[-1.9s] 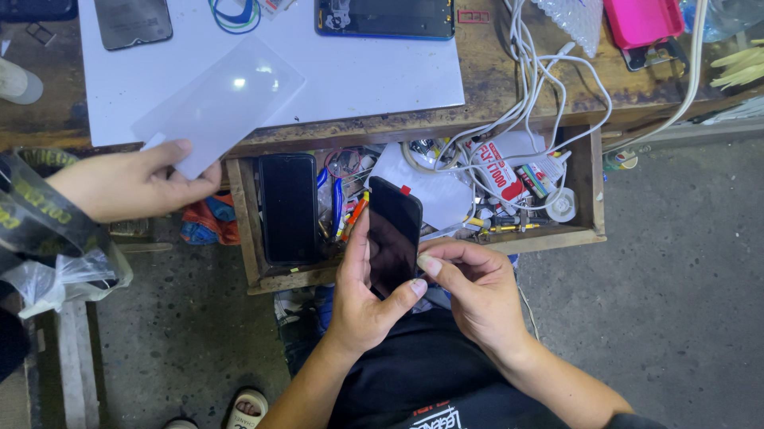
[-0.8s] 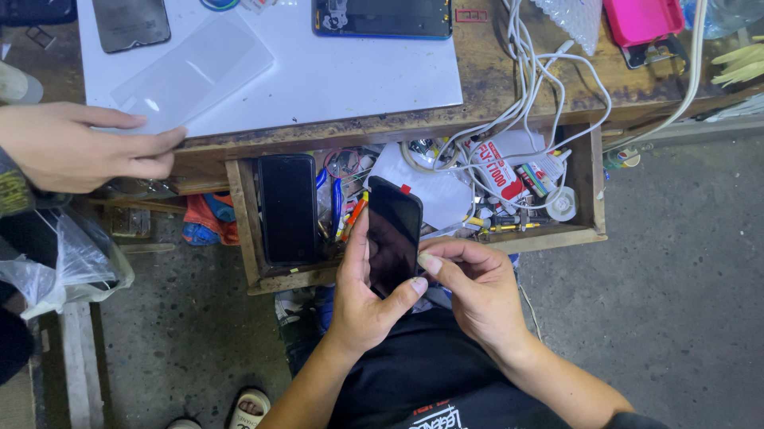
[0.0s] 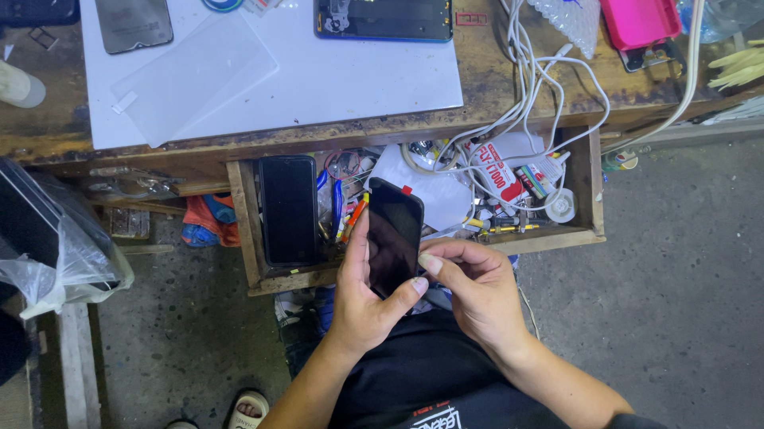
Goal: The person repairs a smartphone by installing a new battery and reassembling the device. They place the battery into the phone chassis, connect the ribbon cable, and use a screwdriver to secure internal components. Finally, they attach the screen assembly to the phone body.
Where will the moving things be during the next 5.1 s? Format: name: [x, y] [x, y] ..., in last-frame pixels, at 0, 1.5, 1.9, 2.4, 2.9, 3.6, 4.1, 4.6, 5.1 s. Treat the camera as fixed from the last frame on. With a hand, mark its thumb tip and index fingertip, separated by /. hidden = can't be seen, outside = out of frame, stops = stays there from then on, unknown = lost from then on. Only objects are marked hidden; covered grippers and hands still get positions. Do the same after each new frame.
black Vivo smartphone with loose screen: [395, 240] [411, 203] [414, 206] [414, 208] [414, 208] [419, 211] [418, 214] [425, 220] [428, 210]
left hand: [419, 284]/[369, 207] [391, 224]/[389, 201] [395, 226]/[394, 204] [395, 224]/[394, 204] [393, 223]/[395, 204] [399, 225]/[401, 205] [396, 228]/[395, 209] [403, 234]/[406, 215] [381, 221]/[389, 209]
right hand: [433, 265]/[429, 254] [426, 216]/[406, 195] [431, 214]/[410, 200] [430, 216]/[409, 200] [430, 216]/[407, 200] [434, 220]/[409, 203] [439, 221]/[412, 209] [443, 229]/[417, 214] [443, 218]/[419, 203]

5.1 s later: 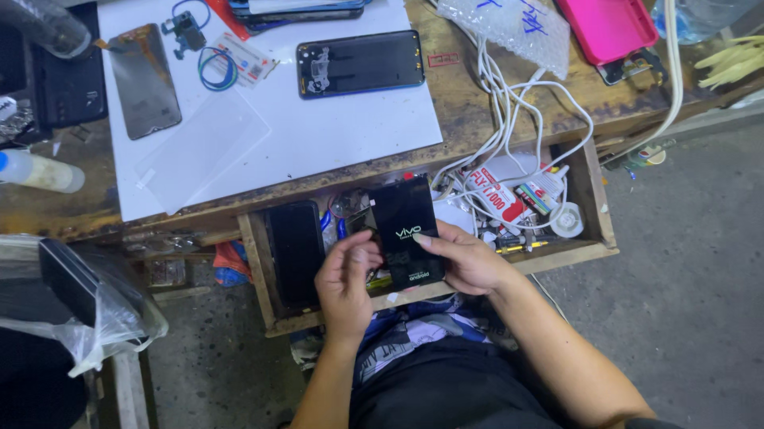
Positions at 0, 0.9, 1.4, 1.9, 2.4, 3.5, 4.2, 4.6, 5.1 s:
black Vivo smartphone with loose screen: [406, 234] [391, 232] stops
right hand: [421, 240]/[398, 228] [406, 236]/[385, 227] [405, 240]/[386, 231] [400, 240]/[381, 232] [403, 240]/[384, 231] stops

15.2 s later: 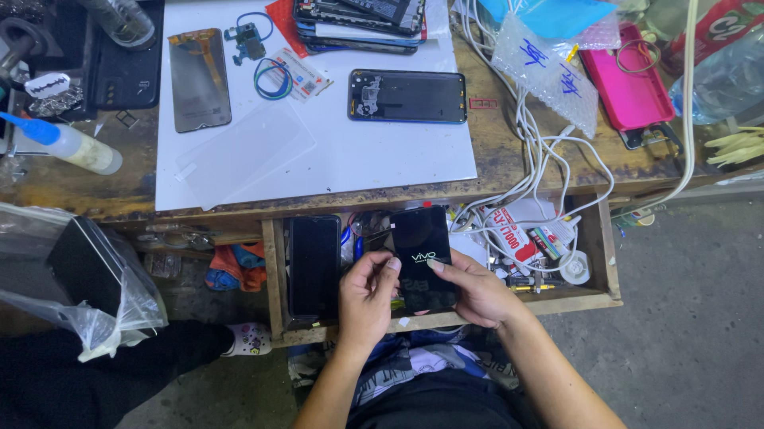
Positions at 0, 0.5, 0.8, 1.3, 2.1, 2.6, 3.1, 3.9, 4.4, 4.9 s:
left hand: [397, 263]/[398, 261] [396, 263]/[398, 261] [396, 262]/[399, 261] [396, 262]/[398, 261] [396, 265]/[398, 262] [401, 276]/[402, 271] stops
right hand: [436, 263]/[418, 252] [439, 264]/[420, 251] [439, 263]/[420, 251] [439, 263]/[420, 250] [436, 263]/[417, 252] [445, 275]/[420, 258] stops

